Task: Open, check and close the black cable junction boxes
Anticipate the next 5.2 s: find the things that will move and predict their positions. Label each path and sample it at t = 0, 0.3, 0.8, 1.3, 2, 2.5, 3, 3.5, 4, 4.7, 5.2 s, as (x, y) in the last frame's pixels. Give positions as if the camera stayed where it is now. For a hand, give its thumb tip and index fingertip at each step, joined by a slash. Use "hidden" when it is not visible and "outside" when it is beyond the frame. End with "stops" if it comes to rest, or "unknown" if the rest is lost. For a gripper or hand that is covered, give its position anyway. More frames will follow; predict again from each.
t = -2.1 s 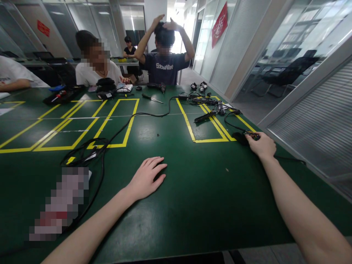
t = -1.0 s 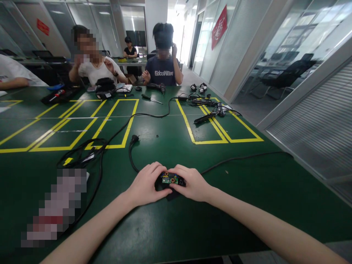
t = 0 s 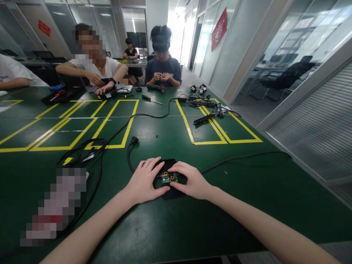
black cable junction box with circuit board: (169, 179) (170, 177) (169, 173) (170, 171) (169, 169) (169, 170) (167, 169) (167, 165) (167, 169) stops
left hand: (166, 187)/(166, 165) (165, 178)/(167, 172) (164, 170)/(164, 170) (163, 168)/(163, 168) (163, 166)/(160, 170) (162, 170)/(162, 168) (161, 171)/(160, 171) (159, 165)/(159, 165) (157, 170)/(158, 171) stops
right hand: (172, 183)/(167, 174) (172, 184)/(166, 168) (172, 177)/(168, 168) (175, 178)/(174, 166) (176, 173)/(182, 170) (181, 169)/(182, 171) (186, 191)/(179, 184) (174, 174)/(174, 167) (180, 170)/(177, 170) (177, 172)/(174, 170) (177, 172)/(174, 171)

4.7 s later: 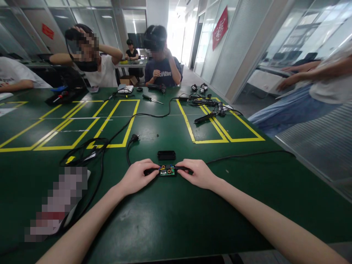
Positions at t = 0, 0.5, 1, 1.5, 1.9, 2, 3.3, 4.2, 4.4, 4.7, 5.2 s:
left hand: (158, 171)/(161, 171) (157, 170)/(160, 171) (158, 170)/(159, 170) (157, 170)/(158, 172) (155, 171)/(160, 172) (155, 170)/(159, 172) (157, 167)/(160, 167) (162, 171)/(162, 158) (161, 168)/(160, 152) (154, 159)/(158, 153) (155, 159)/(159, 154)
right hand: (178, 171)/(175, 169) (177, 171)/(174, 169) (176, 169)/(173, 168) (176, 176)/(172, 170) (177, 171)/(171, 169) (177, 172)/(171, 169) (178, 166)/(176, 166) (178, 165)/(171, 160) stops

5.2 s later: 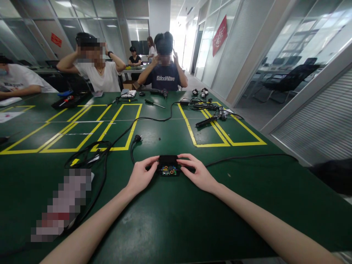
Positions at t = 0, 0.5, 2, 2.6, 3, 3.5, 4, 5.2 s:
black cable junction box with circuit board: (169, 171) (169, 171) (170, 171) (171, 178) (171, 177) (172, 179) (174, 179) (168, 181)
black junction box lid: (168, 160) (169, 162) (170, 169) (171, 176) (171, 175) (172, 177) (174, 178) (167, 176)
left hand: (158, 162)/(161, 158) (157, 162)/(160, 159) (163, 177)/(166, 168) (169, 182)/(168, 177) (169, 181)/(169, 175) (171, 184)/(170, 176) (173, 184)/(175, 175) (173, 178)/(169, 185)
right hand: (182, 167)/(174, 163) (182, 167)/(177, 157) (177, 178)/(170, 166) (174, 181)/(171, 175) (174, 182)/(173, 175) (173, 184)/(172, 176) (172, 184)/(172, 176) (180, 180)/(169, 177)

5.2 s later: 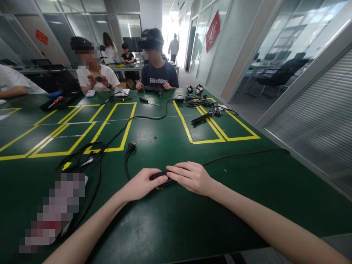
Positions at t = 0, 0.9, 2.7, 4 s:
black cable junction box with circuit board: (164, 180) (169, 178) (241, 137) (227, 139)
left hand: (169, 177)/(166, 184) (169, 180)/(169, 172) (166, 183)/(170, 181) (166, 183)/(170, 181)
right hand: (177, 178)/(166, 176) (174, 185)/(163, 173) (248, 134)/(246, 134) (225, 141)/(227, 141)

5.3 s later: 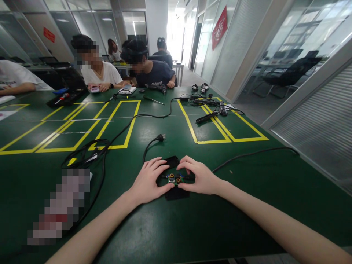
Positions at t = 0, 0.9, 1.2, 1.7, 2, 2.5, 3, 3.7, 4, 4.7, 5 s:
black cable junction box with circuit board: (174, 179) (172, 171) (171, 170) (171, 170) (171, 169) (171, 167) (172, 166) (174, 177) (173, 172) stops
left hand: (172, 185)/(171, 168) (169, 178)/(170, 167) (169, 175)/(170, 161) (168, 174)/(171, 163) (160, 169)/(161, 170) (162, 165)/(163, 167) (162, 164)/(163, 166) (161, 176)/(162, 179) (161, 172)/(163, 173) stops
right hand: (180, 185)/(176, 173) (178, 169)/(180, 171) (180, 169)/(180, 169) (180, 169)/(180, 172) (179, 172)/(179, 169) (181, 172)/(175, 163) (187, 167)/(185, 166) (189, 175)/(188, 176) (187, 171)/(183, 171) (183, 172)/(181, 169) (182, 173)/(182, 170)

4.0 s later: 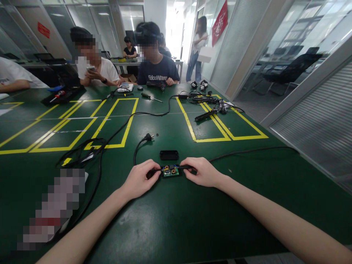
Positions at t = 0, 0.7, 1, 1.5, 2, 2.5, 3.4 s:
left hand: (159, 171)/(161, 172) (158, 168)/(161, 170) (158, 169)/(161, 171) (159, 168)/(160, 173) (159, 163)/(161, 154) (162, 175)/(164, 155) (162, 175)/(163, 152)
right hand: (185, 171)/(181, 170) (181, 171)/(179, 168) (180, 172)/(180, 169) (180, 169)/(182, 172) (181, 161)/(176, 153) (179, 161)/(178, 153) (177, 162)/(176, 157)

